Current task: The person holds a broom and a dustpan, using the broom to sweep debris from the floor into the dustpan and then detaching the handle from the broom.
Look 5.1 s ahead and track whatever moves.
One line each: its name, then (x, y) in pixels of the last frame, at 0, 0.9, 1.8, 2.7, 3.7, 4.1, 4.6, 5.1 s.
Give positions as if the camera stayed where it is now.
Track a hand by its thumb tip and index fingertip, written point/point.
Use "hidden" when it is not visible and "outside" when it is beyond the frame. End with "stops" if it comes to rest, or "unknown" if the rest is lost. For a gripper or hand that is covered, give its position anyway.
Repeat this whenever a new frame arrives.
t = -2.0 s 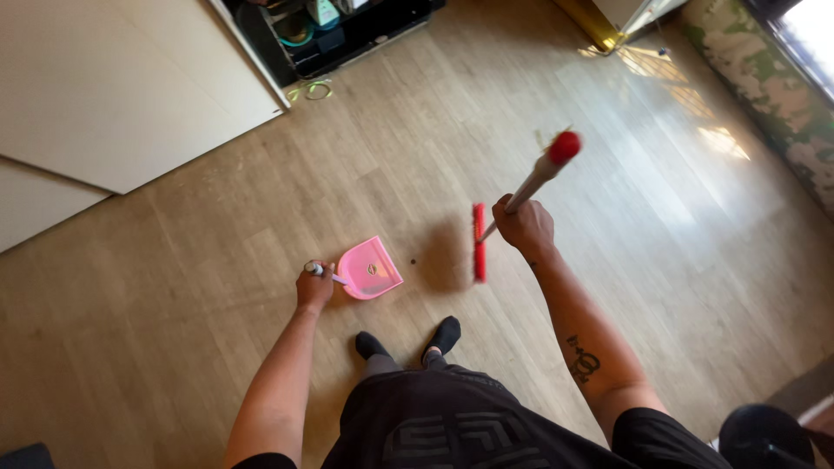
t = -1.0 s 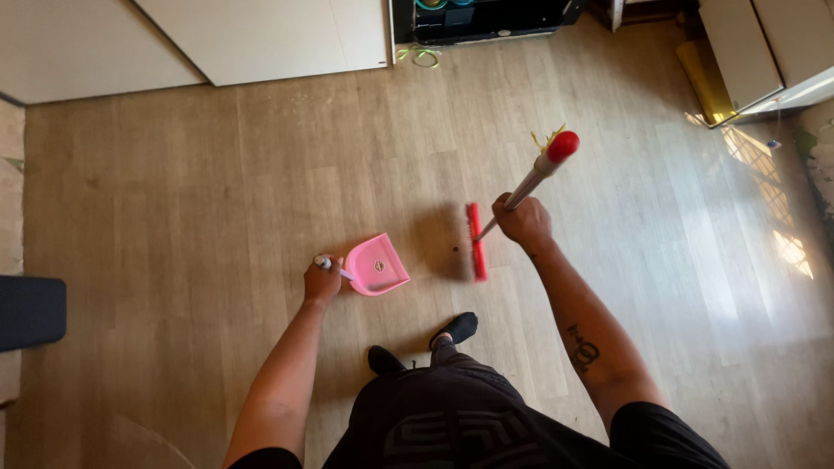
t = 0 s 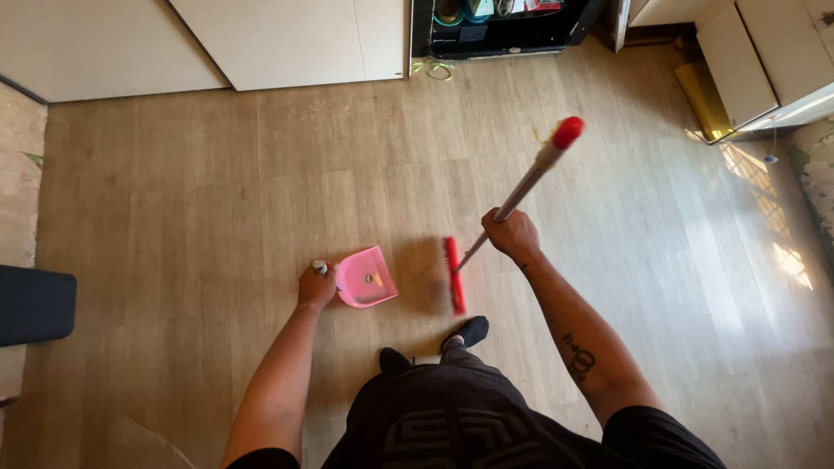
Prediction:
red broom with long handle: (503, 214) (484, 216) (441, 235) (481, 247) (557, 206) (552, 203) (588, 197) (562, 202)
pink long-handled dustpan: (365, 279) (350, 288) (339, 291) (384, 273) (425, 235) (438, 226) (445, 210) (449, 196)
left hand: (336, 264)/(330, 266) (318, 272)/(317, 276) (316, 277)/(312, 282) (360, 261)/(355, 264) (412, 220)/(406, 223) (431, 207)/(424, 210) (431, 190)/(423, 192) (439, 182)/(431, 184)
right hand: (490, 217)/(493, 230) (465, 215)/(462, 224) (426, 238)/(428, 243) (471, 247)/(479, 247) (554, 203)/(556, 210) (544, 201)/(547, 215) (581, 194)/(583, 210) (557, 198)/(559, 210)

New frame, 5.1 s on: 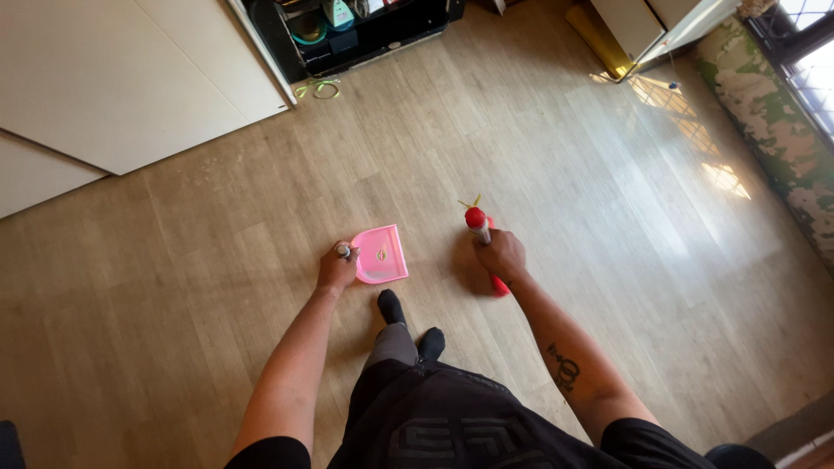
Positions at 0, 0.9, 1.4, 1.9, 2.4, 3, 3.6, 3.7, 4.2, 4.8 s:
red broom with long handle: (485, 238) (513, 210) (474, 217) (510, 173) (504, 197) (541, 187) (537, 206) (546, 202) (537, 186) (505, 198)
pink long-handled dustpan: (377, 255) (379, 242) (383, 241) (393, 235) (404, 233) stops
left hand: (359, 250)/(353, 253) (363, 229)/(356, 231) (366, 220)/(356, 221) (379, 216)/(362, 209) (378, 209)/(349, 209) (522, 185)/(538, 196) (532, 189)/(544, 211) (561, 188)/(568, 203) (816, 277)/outside (611, 163)/(583, 110)
right hand: (478, 238)/(484, 245) (506, 213)/(510, 209) (464, 216)/(479, 228) (506, 175)/(507, 176) (502, 196)/(503, 196) (521, 200)/(523, 198) (513, 220)/(512, 213) (518, 221)/(518, 213) (530, 190)/(539, 190) (503, 194)/(496, 195)

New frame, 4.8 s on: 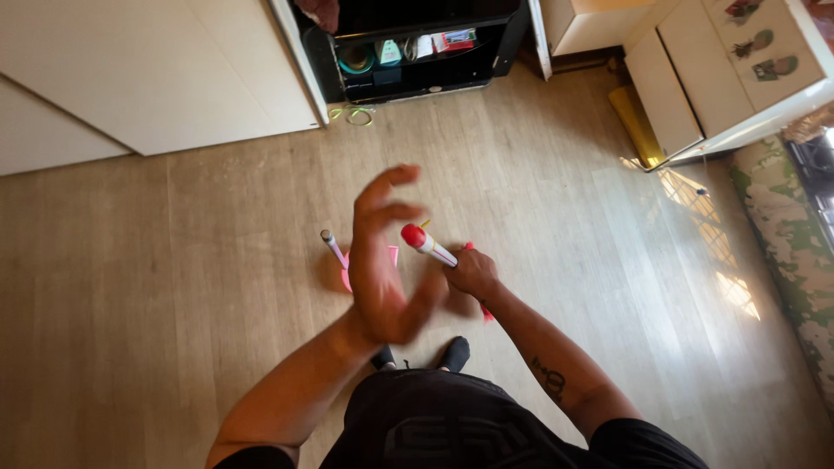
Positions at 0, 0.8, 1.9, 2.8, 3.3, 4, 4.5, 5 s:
red broom with long handle: (452, 262) (424, 267) (453, 282) (441, 299) (441, 299) (392, 283) (384, 310) (376, 299)
left hand: (443, 303)/(434, 238) (377, 239)/(383, 269) (415, 278)/(409, 304) (411, 302)/(412, 326) (380, 280)/(380, 306) (299, 282)/(304, 302) (318, 319)/(321, 337) (294, 323)/(300, 345)
right hand: (450, 258)/(446, 256) (422, 273)/(432, 266) (446, 283)/(452, 273) (438, 294)/(438, 289) (447, 294)/(453, 294) (408, 279)/(413, 276) (400, 308)/(405, 301) (398, 293)/(403, 284)

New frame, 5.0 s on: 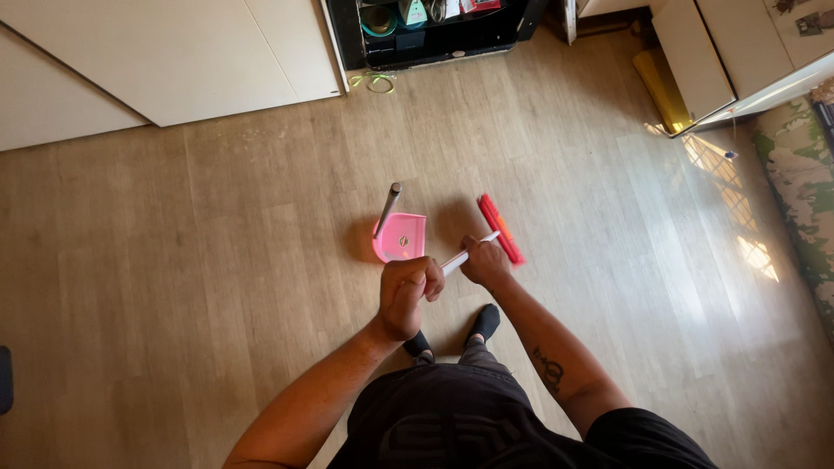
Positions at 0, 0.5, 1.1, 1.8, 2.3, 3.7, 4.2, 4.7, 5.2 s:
red broom with long handle: (461, 258) (449, 281) (437, 276) (509, 274) (485, 278) (499, 300) (470, 289) (539, 352) (491, 324)
left hand: (422, 272)/(425, 295) (432, 318)/(426, 330) (403, 283)/(403, 305) (480, 270)/(475, 287) (473, 273)/(464, 296) (499, 324)/(489, 343) (467, 334)/(453, 346) (531, 341)/(508, 354) (495, 339)/(469, 350)
right hand: (462, 257)/(465, 249) (451, 279)/(449, 274) (439, 275)/(441, 271) (506, 274)/(510, 271) (471, 277)/(475, 275) (488, 296)/(489, 291) (462, 283)/(463, 277) (528, 344)/(535, 347) (477, 318)/(479, 314)

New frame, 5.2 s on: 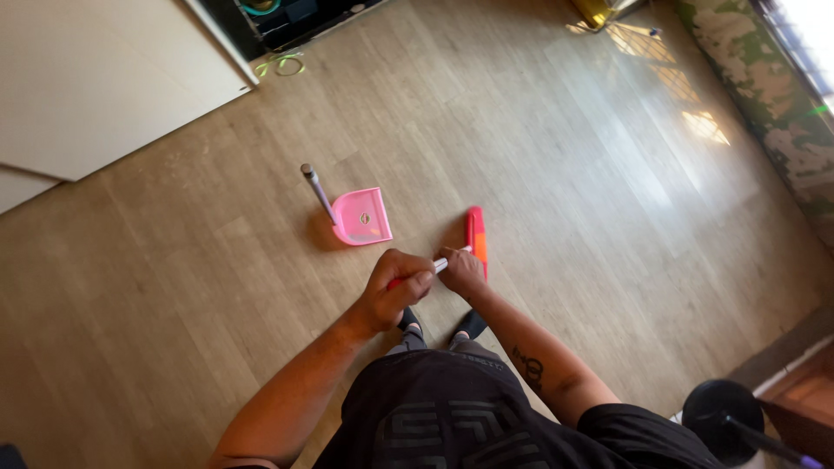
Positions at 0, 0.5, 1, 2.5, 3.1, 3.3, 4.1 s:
red broom with long handle: (442, 264) (418, 241) (454, 247) (515, 260) (532, 248) (518, 252) (498, 204)
left hand: (426, 276)/(408, 295) (397, 301)/(386, 309) (442, 269)/(437, 289) (568, 317)/(553, 329) (563, 282)/(553, 299) (555, 284)/(543, 302) (524, 223)/(524, 245)
right hand: (437, 265)/(439, 261) (420, 236)/(420, 232) (452, 240)/(455, 236) (490, 250)/(488, 244) (506, 239)/(513, 229) (491, 247)/(497, 238) (476, 208)/(477, 196)

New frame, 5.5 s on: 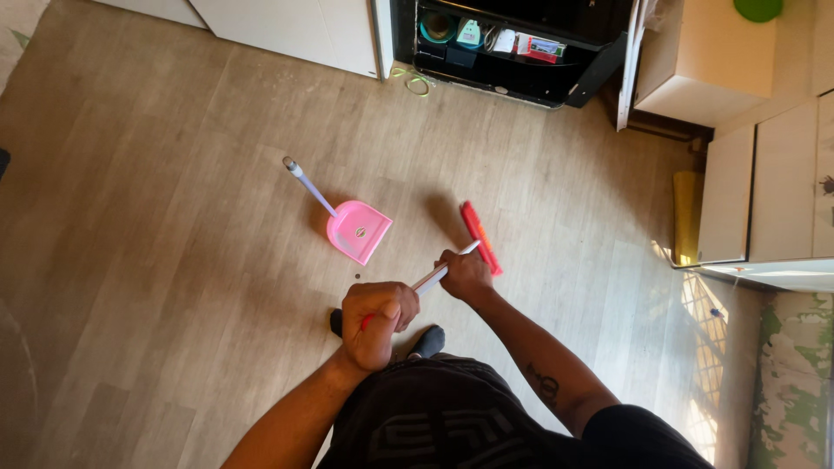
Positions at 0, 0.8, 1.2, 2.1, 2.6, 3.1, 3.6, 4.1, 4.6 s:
red broom with long handle: (438, 272) (453, 281) (516, 299) (448, 302) (365, 260) (399, 259) (405, 252) (521, 289) (494, 321)
pink long-handled dustpan: (356, 231) (356, 231) (356, 231) (356, 231) (356, 231) (356, 231) (360, 213) (365, 227) (386, 285)
left hand: (393, 302)/(393, 328) (421, 300)/(410, 323) (471, 288)/(457, 306) (404, 281)/(387, 297) (303, 235)/(284, 257) (296, 214)/(327, 226) (327, 174)/(325, 139) (331, 198)/(331, 195) (358, 284)/(363, 277)
right hand: (437, 269)/(443, 262) (448, 281)/(452, 276) (514, 300)/(521, 296) (455, 304)/(459, 303) (383, 266)/(389, 264) (422, 268)/(426, 268) (396, 252)/(404, 250) (508, 284)/(514, 297) (486, 322)/(490, 330)

